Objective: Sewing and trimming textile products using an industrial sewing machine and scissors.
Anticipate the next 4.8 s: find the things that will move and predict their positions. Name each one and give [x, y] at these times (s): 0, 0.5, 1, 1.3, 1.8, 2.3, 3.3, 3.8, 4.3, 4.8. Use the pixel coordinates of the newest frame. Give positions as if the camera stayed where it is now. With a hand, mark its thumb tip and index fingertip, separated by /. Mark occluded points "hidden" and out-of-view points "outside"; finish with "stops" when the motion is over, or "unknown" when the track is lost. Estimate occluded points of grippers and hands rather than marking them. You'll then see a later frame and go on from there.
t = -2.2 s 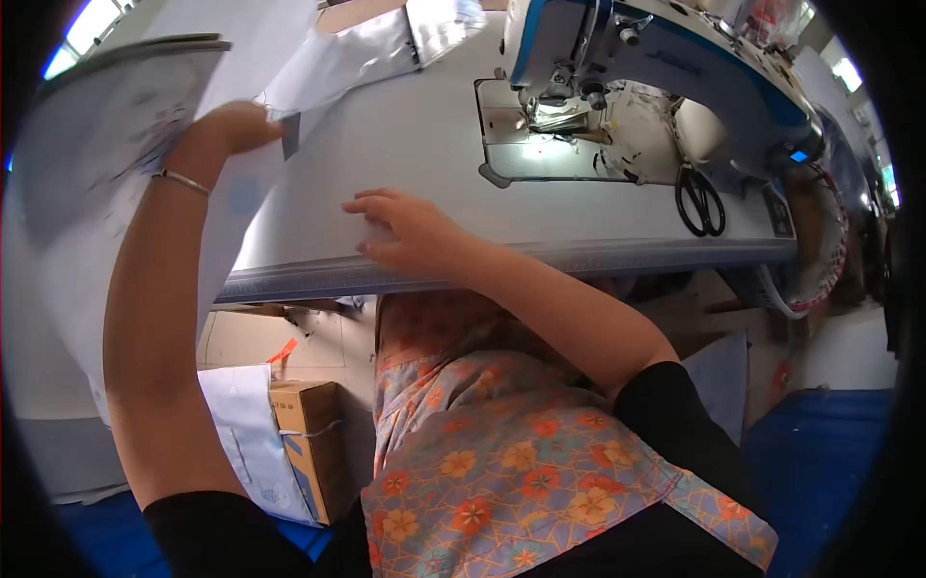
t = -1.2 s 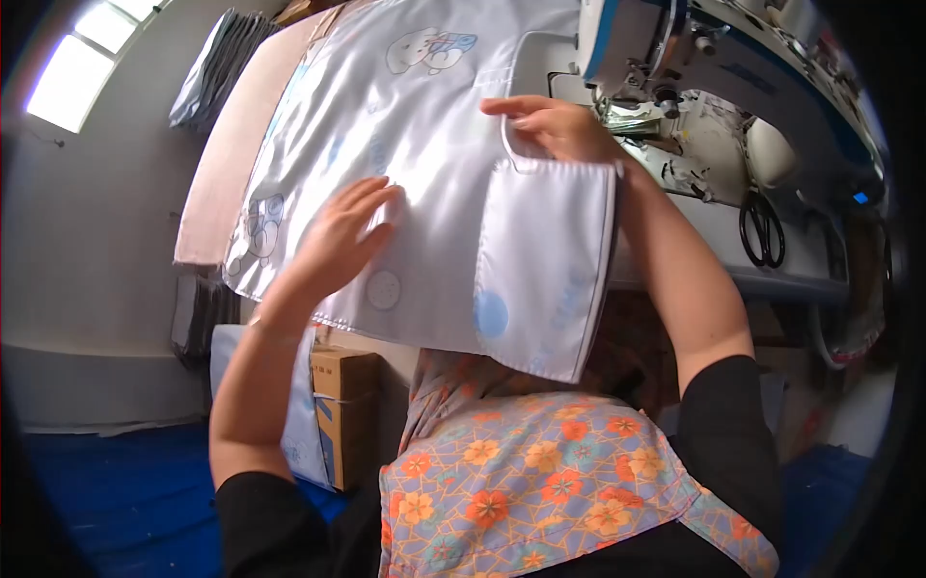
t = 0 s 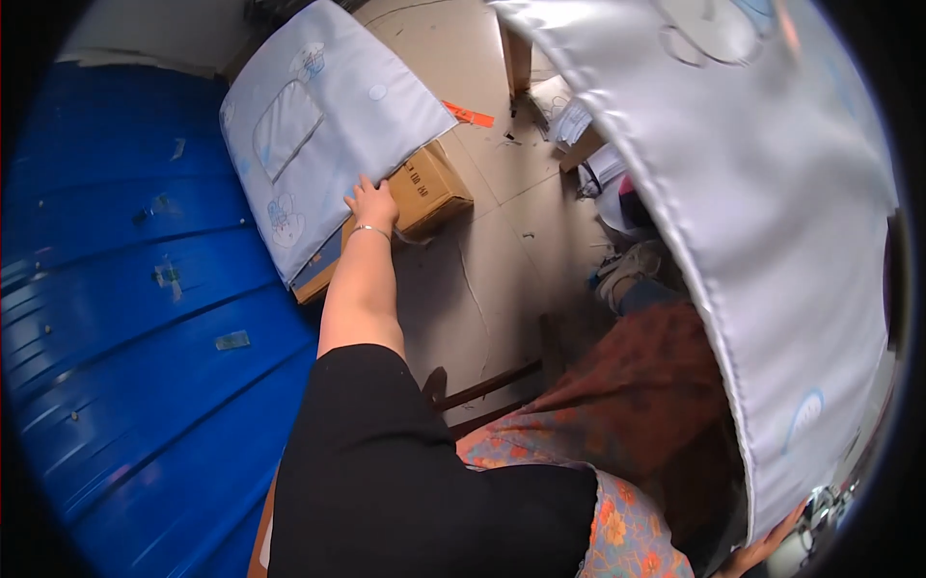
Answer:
white satin bear-print panel with pocket: [318, 130] [324, 140] [640, 263] [853, 406] [758, 293] [806, 520] [776, 493] [768, 506] [772, 509] [776, 500]
left hand: [387, 203]/[380, 184] [394, 156]/[383, 152] unknown
right hand: [760, 524]/[801, 495] [787, 516]/[815, 487] [783, 463]/[813, 441] [742, 450]/[772, 426] [763, 473]/[806, 457] [762, 474]/[805, 455] [773, 496]/[789, 480] [775, 500]/[788, 491] [779, 503]/[787, 494] [788, 494]/[796, 484]

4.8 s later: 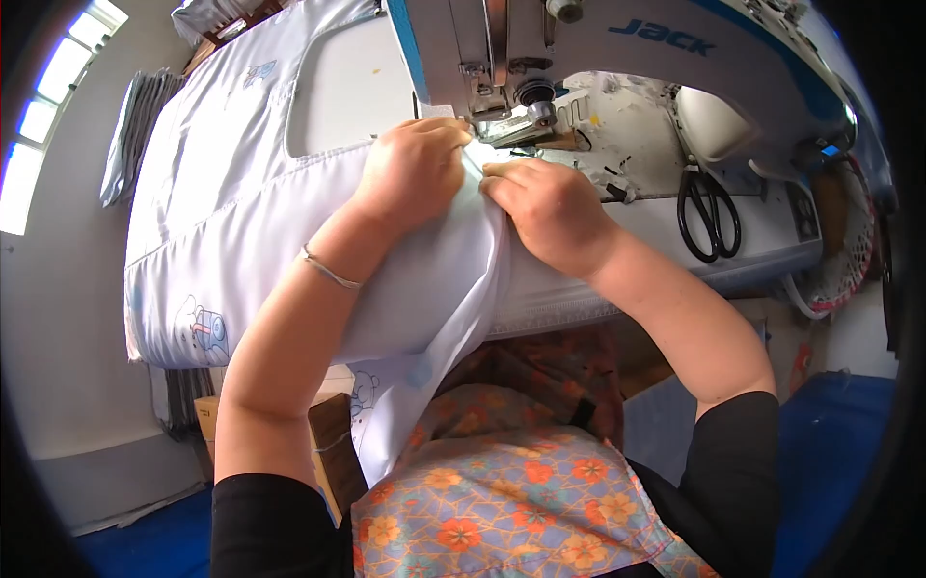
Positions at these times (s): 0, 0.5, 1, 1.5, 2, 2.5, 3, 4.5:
white satin cover panel with black zipper and cutout: [234, 144] [221, 113] [221, 113] [221, 113] [221, 113] [234, 111] [251, 80] [265, 48]
white satin bear-print panel with pocket: [376, 303] [330, 296] [306, 253] [276, 277] [283, 281] [294, 266] [302, 248] [310, 231]
left hand: [450, 152]/[462, 140] [216, 260]/[209, 244] [261, 119]/[250, 99] [484, 247]/[465, 181] [482, 254]/[476, 211] [460, 241]/[470, 213] [464, 214]/[473, 200] [478, 194]/[474, 158]
right hand: [507, 202]/[493, 190] [521, 278]/[487, 268] [454, 316]/[446, 319] [439, 379]/[432, 371] [400, 374]/[394, 368] [495, 290]/[474, 273] [500, 250]/[484, 231] [366, 323]/[343, 311]

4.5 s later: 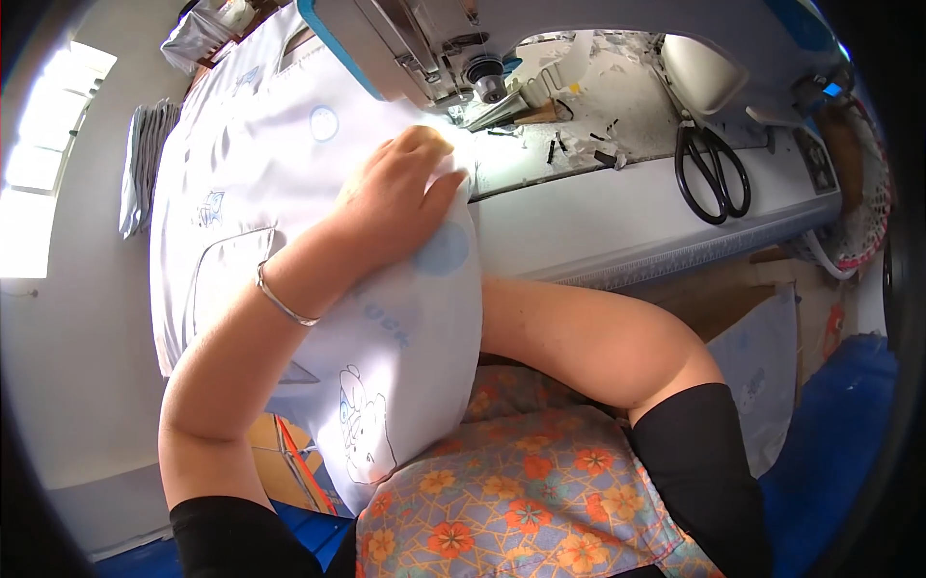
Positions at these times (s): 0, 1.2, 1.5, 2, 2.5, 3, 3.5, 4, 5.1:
white satin cover panel with black zipper and cutout: [231, 79] [234, 82] [249, 73] [237, 84] [239, 74] [223, 78] [168, 349] [178, 351] [289, 54]
white satin bear-print panel with pocket: [304, 238] [321, 265] [331, 268] [334, 271] [336, 250] [315, 223] [291, 251] [304, 259] [315, 260]
left hand: [462, 181]/[455, 145] [448, 181]/[458, 144] [439, 178]/[460, 147] [392, 177]/[414, 144] [218, 179]/[211, 165] [301, 68]/[295, 52] [450, 222]/[449, 157] [466, 215]/[464, 157] [458, 208]/[469, 154]
right hand: [369, 319]/[348, 310] [384, 308]/[361, 296] [404, 286]/[382, 279] [427, 232]/[400, 208] [407, 270]/[373, 221] [396, 299]/[363, 259] [366, 343]/[344, 326] [452, 334]/[447, 324] [496, 319]/[480, 303]

